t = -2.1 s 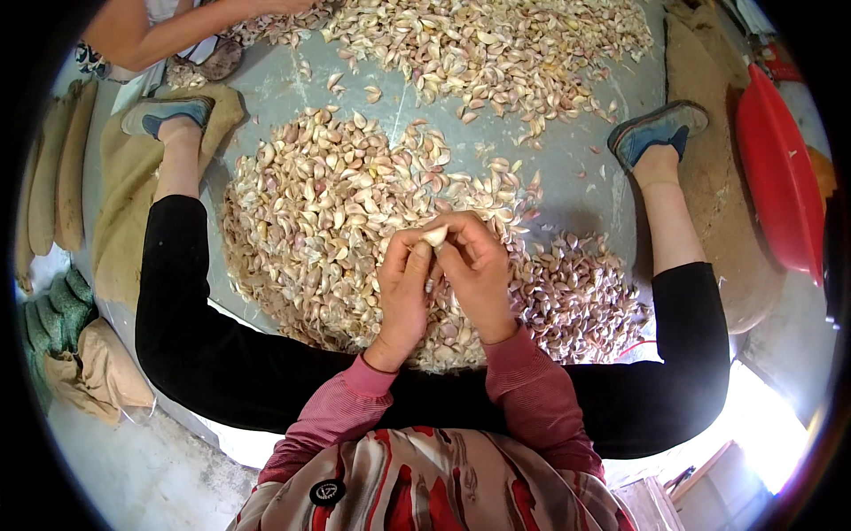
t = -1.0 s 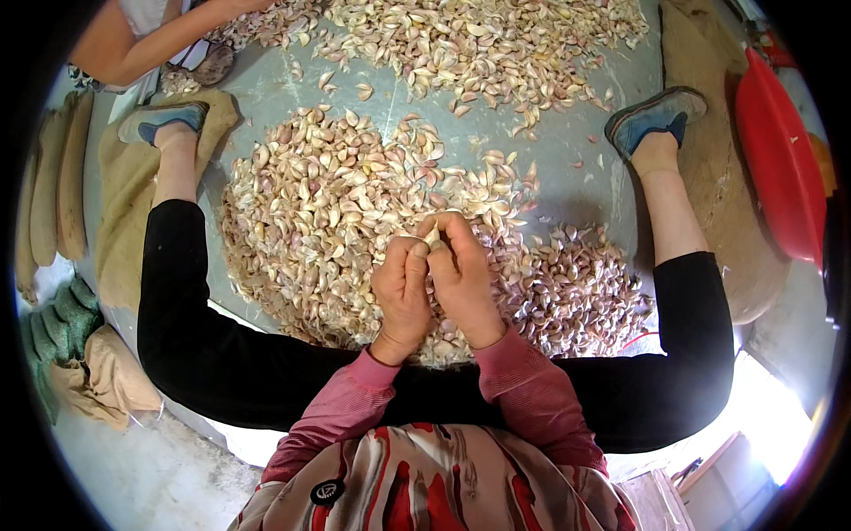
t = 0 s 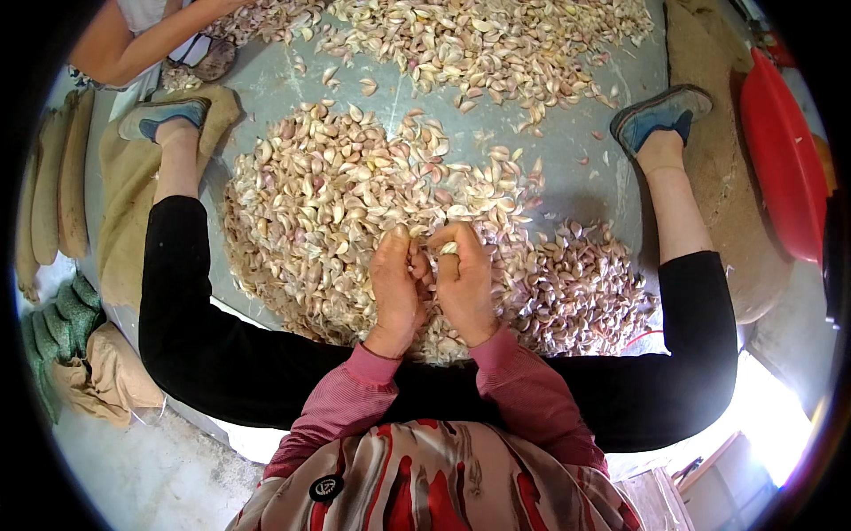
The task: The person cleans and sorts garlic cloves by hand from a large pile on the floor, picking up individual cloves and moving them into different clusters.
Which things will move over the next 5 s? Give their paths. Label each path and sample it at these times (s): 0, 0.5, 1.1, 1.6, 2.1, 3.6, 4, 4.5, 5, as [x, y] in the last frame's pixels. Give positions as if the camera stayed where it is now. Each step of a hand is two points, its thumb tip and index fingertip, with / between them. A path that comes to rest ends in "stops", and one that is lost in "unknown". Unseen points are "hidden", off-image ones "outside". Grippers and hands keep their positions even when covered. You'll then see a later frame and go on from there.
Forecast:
left hand: [398, 226]/[414, 253] [414, 237]/[420, 258] unknown
right hand: [448, 257]/[436, 234] [447, 229]/[437, 236] [406, 255]/[408, 245] [581, 175]/[584, 165] [446, 260]/[441, 235] [432, 117]/[430, 97] [494, 106]/[493, 92] [453, 94]/[450, 82] [439, 132]/[435, 133]

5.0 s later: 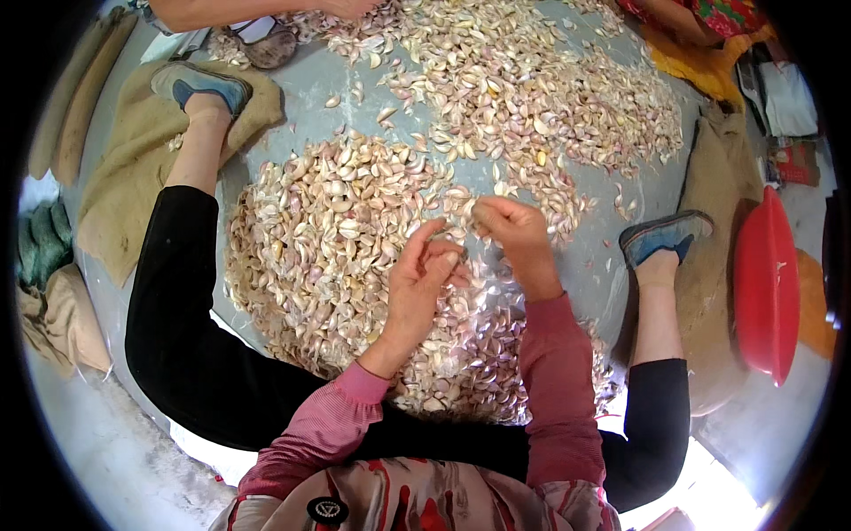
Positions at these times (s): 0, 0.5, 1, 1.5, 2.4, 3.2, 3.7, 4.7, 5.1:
pale garlic clove: [471, 208] [445, 247] hidden hidden hidden hidden hidden hidden hidden
left hand: [450, 255]/[450, 229] [435, 255]/[437, 244] [397, 247]/[393, 232] [420, 249]/[418, 235] [459, 273]/[459, 262] [440, 273]/[436, 268] [407, 252]/[398, 223] [443, 279]/[446, 270] [413, 263]/[431, 275]
right hand: [477, 211]/[471, 208] [452, 248]/[444, 244] [432, 249]/[423, 228] [452, 155]/[452, 151] [460, 265]/[469, 269] [457, 282]/[460, 269] [490, 240]/[488, 234] [481, 271]/[477, 266] [468, 254]/[461, 235]

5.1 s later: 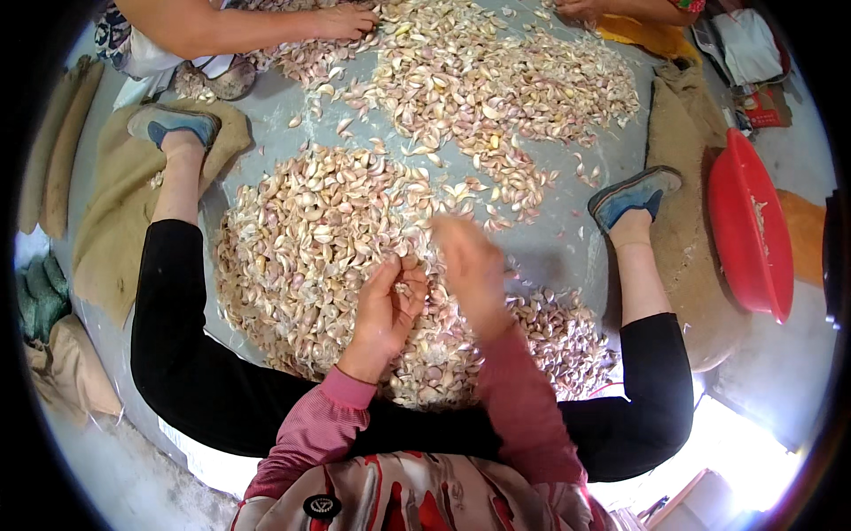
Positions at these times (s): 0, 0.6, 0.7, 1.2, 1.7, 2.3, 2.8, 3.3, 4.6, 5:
left hand: [393, 256]/[412, 266] [427, 266]/[437, 270] [420, 262]/[430, 262] [406, 256]/[408, 259] [409, 255]/[414, 255] [419, 265]/[428, 253] [421, 262]/[431, 259] [426, 264]/[435, 258] [391, 265]/[397, 286] [404, 263]/[409, 282]
right hand: [442, 241]/[433, 224] [459, 208]/[456, 194] [455, 216]/[454, 205] [435, 224]/[432, 211] [450, 220]/[449, 208] [473, 257]/[470, 241] [484, 232]/[486, 228] [473, 233]/[473, 222] [466, 230]/[464, 225] [519, 219]/[515, 204]

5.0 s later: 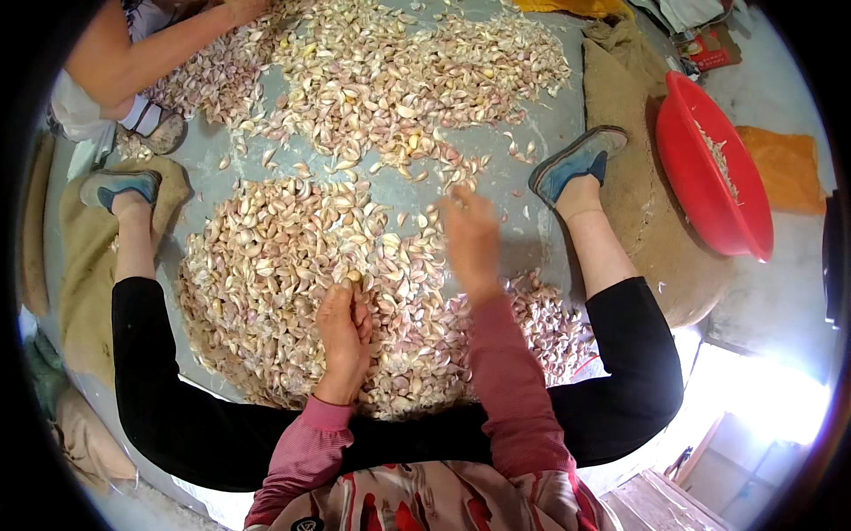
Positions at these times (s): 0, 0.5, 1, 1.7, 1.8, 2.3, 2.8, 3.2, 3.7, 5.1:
left hand: [344, 282]/[352, 299] [368, 276]/[378, 289] [385, 295]/[393, 306] [369, 283]/[372, 278] [384, 288]/[387, 280] [386, 293]/[394, 288] [387, 295]/[395, 290] [371, 275]/[383, 275] [370, 281]/[372, 283] [344, 272]/[367, 273]
right hand: [451, 213]/[444, 199] [470, 198]/[466, 186] [396, 278]/[398, 275] [431, 178]/[428, 159] [427, 166]/[412, 145] [466, 213]/[463, 199] [408, 203]/[406, 192] [392, 259]/[384, 246] [387, 292]/[387, 284] [396, 265]/[390, 254]

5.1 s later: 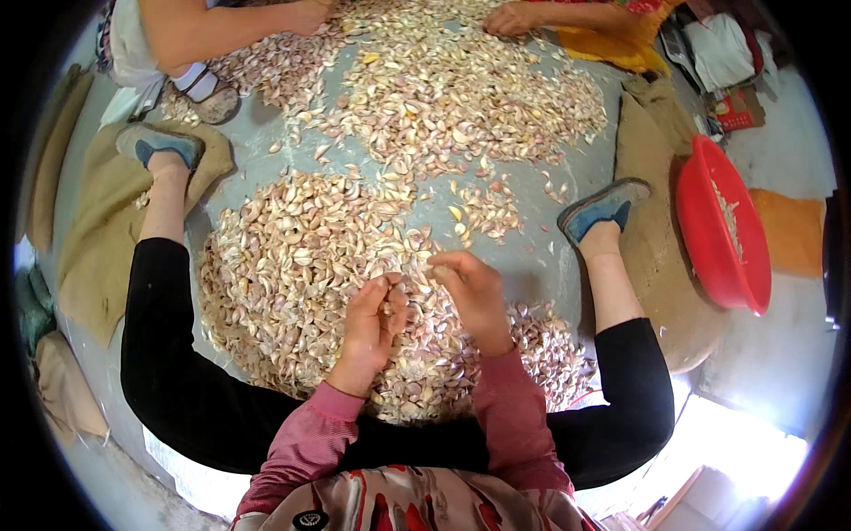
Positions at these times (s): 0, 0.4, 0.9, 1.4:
left hand: [378, 275]/[399, 280] [372, 271]/[388, 286] [382, 278]/[394, 288] [418, 283]/[422, 285]
right hand: [432, 276]/[428, 265] [403, 182]/[401, 157] [468, 202]/[463, 186] [437, 283]/[430, 266]

